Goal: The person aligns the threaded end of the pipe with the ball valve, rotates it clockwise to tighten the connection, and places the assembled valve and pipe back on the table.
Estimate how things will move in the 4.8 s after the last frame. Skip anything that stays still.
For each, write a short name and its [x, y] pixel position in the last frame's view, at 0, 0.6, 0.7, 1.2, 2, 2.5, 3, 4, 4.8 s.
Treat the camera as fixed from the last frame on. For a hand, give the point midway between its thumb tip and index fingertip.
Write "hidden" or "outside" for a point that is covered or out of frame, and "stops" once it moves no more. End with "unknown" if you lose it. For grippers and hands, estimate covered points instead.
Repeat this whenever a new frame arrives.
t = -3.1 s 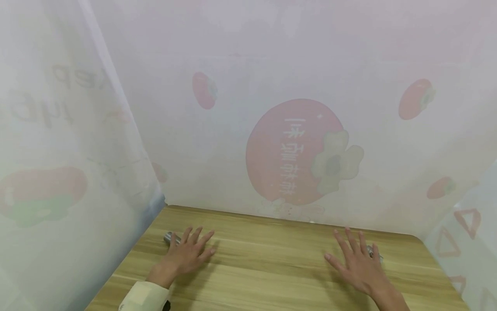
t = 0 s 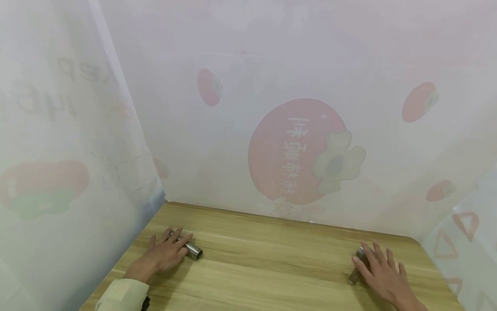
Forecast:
right hand: [347, 248] [352, 247] [353, 248] [357, 250] [357, 254] [356, 255] [355, 254] [356, 253] [359, 252]

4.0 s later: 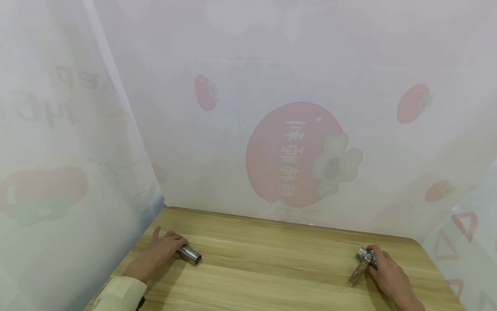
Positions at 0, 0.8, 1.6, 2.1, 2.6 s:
metal ball valve with lever handle: [367, 258] [366, 258] [367, 254] [372, 251] [372, 249]
right hand: [356, 255] [358, 254] [363, 252] [366, 248] [366, 245]

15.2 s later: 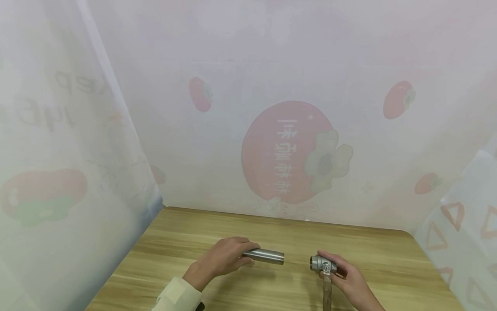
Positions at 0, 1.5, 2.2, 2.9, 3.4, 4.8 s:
steel pipe: [262, 255] [270, 260] [273, 260] [274, 259] [275, 259] [279, 258]
metal ball valve with lever handle: [325, 266] [321, 267] [320, 267] [319, 266] [318, 264] [313, 263]
left hand: [247, 255] [254, 260] [257, 261] [259, 259] stops
right hand: [309, 258] [306, 260] [305, 260] [305, 258] [304, 256] [298, 255]

